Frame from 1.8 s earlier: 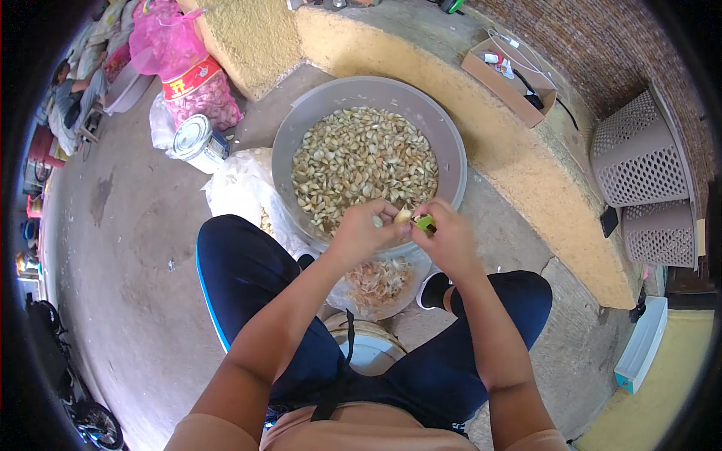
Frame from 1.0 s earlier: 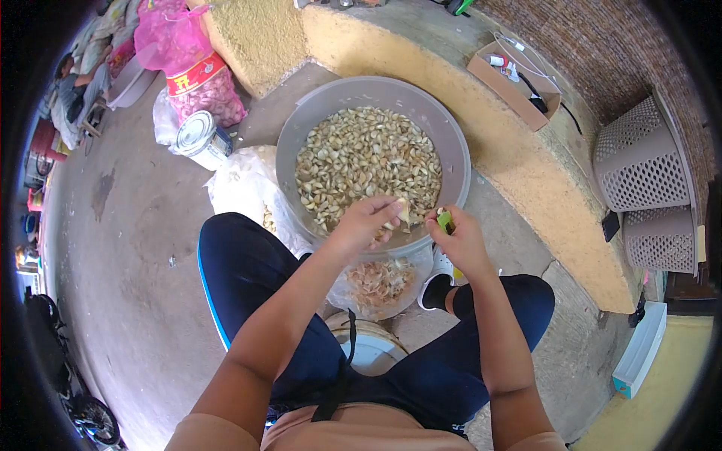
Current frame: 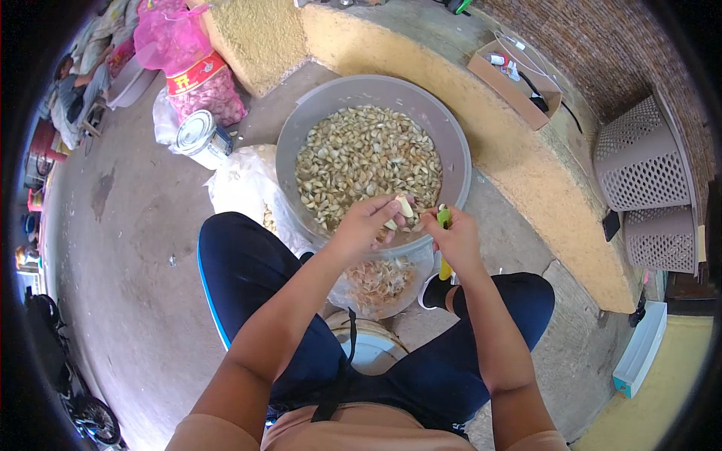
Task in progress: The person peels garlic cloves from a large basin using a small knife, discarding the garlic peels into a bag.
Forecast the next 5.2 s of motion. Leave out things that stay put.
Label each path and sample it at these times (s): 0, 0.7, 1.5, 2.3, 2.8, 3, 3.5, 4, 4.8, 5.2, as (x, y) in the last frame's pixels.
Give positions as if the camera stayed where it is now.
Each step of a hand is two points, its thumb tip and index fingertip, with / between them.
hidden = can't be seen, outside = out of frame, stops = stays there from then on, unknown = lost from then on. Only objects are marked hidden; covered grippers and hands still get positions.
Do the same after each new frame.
small yellow-green knife: (444, 239) (410, 252) (439, 249) (439, 238) (436, 241) (428, 231) (426, 231) (423, 233) (402, 263) (393, 267)
garlic clove: (404, 206) (404, 212) (416, 217) (414, 224) (405, 218) (407, 221) (407, 221) (406, 218) (368, 195) hidden
handful of garlic cloves: (387, 229) (379, 216) (384, 217) (391, 243) (379, 238) (381, 240) (382, 242) (381, 241) hidden hidden
left hand: (398, 206)/(408, 201) (404, 224)/(398, 211) (406, 231)/(407, 209) (405, 218)/(413, 228) (397, 209)/(410, 213) (398, 214)/(409, 215) (399, 215)/(405, 219) (399, 212)/(407, 214) (365, 191)/(369, 189) (256, 190)/(251, 182)
right hand: (424, 219)/(427, 224) (408, 265)/(412, 258) (434, 209)/(417, 210) (425, 218)/(416, 210) (409, 236)/(418, 234) (399, 239)/(416, 234) (397, 240)/(413, 233) (396, 234)/(401, 231) (391, 271)/(415, 267) (387, 276)/(404, 269)

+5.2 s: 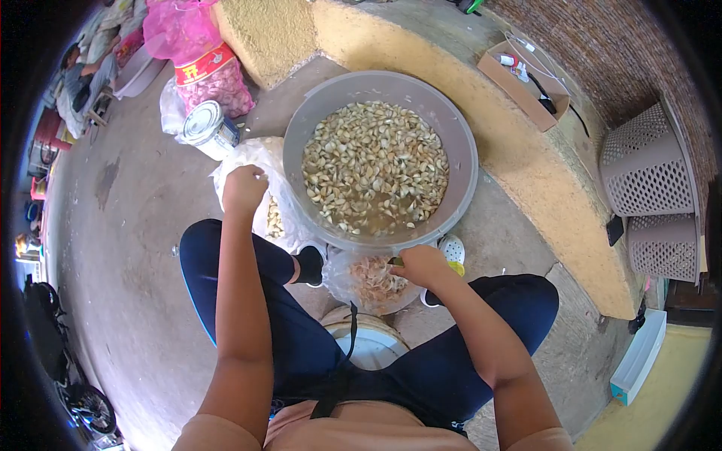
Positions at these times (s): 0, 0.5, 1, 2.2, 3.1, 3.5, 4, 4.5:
small yellow-green knife: (398, 262) (415, 227) (438, 239) (454, 238) (416, 242) (385, 232) (449, 241) (456, 235)
garlic clove: hidden (343, 185) (406, 195) (417, 194) hidden hidden hidden hidden
garlic clove: hidden hidden hidden hidden hidden hidden (411, 207) (426, 205)
handful of garlic cloves: hidden (326, 199) (398, 215) (390, 218) (352, 206) (370, 216) (391, 228) (402, 230)
left hand: (264, 180)/(258, 171) (336, 179)/(357, 171) (410, 202)/(420, 186) (408, 188)/(420, 197) (369, 172)/(378, 183) (434, 312)/(432, 319) (410, 205)/(426, 193) (422, 205)/(423, 200)
right hand: (392, 271)/(409, 265) (399, 226)/(403, 219) (425, 206)/(421, 200) (427, 224)/(435, 221) (418, 250)/(424, 244) (375, 240)/(380, 233) (431, 210)/(426, 213) (429, 216)/(434, 203)

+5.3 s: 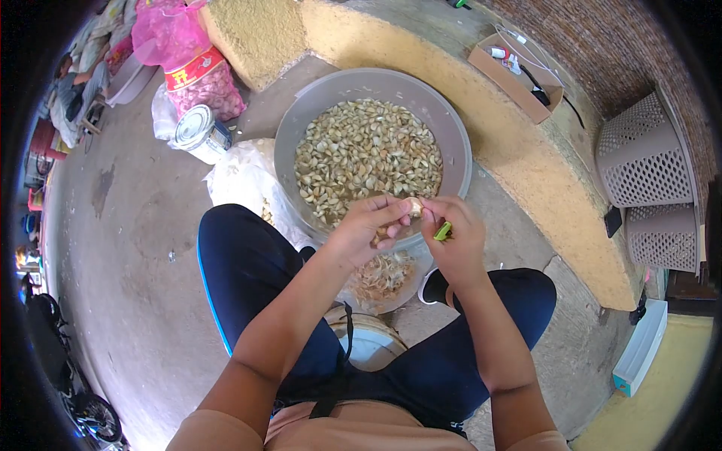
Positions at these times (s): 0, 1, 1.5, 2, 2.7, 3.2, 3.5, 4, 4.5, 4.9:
small yellow-green knife: (442, 232) (454, 228) (448, 249) (442, 235) (441, 234) (437, 242) (437, 243) (434, 239) (428, 238) (440, 229)
garlic clove: (414, 207) (413, 218) (411, 205) (419, 235) (418, 237) (414, 241) (415, 241) (410, 236) (409, 210) (420, 214)
handful of garlic cloves: (380, 235) (381, 215) (381, 212) (390, 229) (387, 227) (386, 229) (386, 229) (381, 223) (378, 212) (374, 234)
left hand: (404, 204)/(405, 211) (412, 222)/(406, 216) (410, 221)/(399, 201) (416, 247)/(403, 227) (413, 247)/(400, 232) (410, 252)/(399, 235) (411, 250)/(398, 236) (409, 241)/(397, 232) (402, 220)/(391, 212) (402, 208)/(401, 209)
right hand: (428, 213)/(427, 203) (443, 198)/(440, 198) (427, 220)/(428, 223) (419, 245)/(431, 238) (416, 250)/(427, 238) (412, 251)/(428, 252) (415, 249)/(425, 255) (413, 245)/(424, 249) (407, 238)/(427, 233) (418, 231)/(430, 225)

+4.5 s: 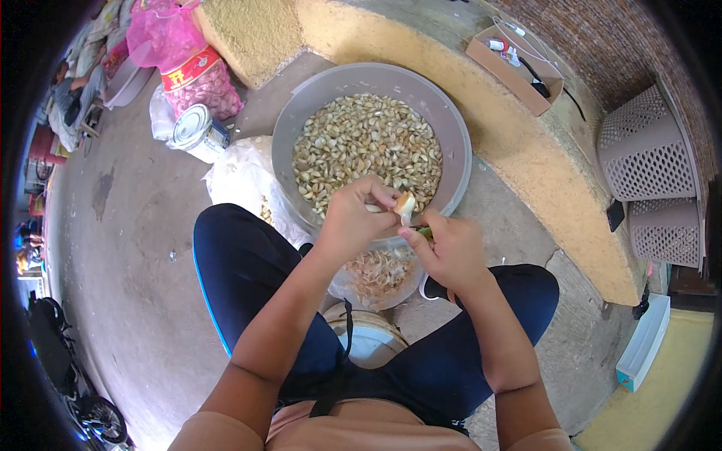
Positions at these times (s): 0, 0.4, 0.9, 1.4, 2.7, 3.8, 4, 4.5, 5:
small yellow-green knife: (425, 233) (437, 225) (418, 239) (408, 258) (438, 231) (430, 212) (431, 214) (438, 213) (451, 229)
garlic clove: (405, 205) (417, 209) (400, 192) (396, 189) (407, 198) (403, 195) (399, 198) (410, 202) (398, 210)
handful of garlic cloves: (373, 207) (369, 231) (372, 227) (368, 225) (382, 230) (387, 235) (386, 236) (385, 242) (373, 245)
left hand: (398, 215)/(387, 208) (398, 204)/(397, 204) (390, 190)/(401, 192) (386, 190)/(395, 184) (394, 191)/(406, 200) (399, 202)/(408, 212) (397, 203)/(405, 215) (402, 211)/(406, 227) (401, 218)/(400, 229)
right hand: (404, 234)/(424, 228) (415, 226)/(427, 220) (401, 245)/(420, 236) (410, 270)/(420, 260) (423, 197)/(421, 202) (411, 214)/(419, 202) (416, 211)/(421, 203) (419, 211)/(423, 200) (436, 195)/(436, 200)

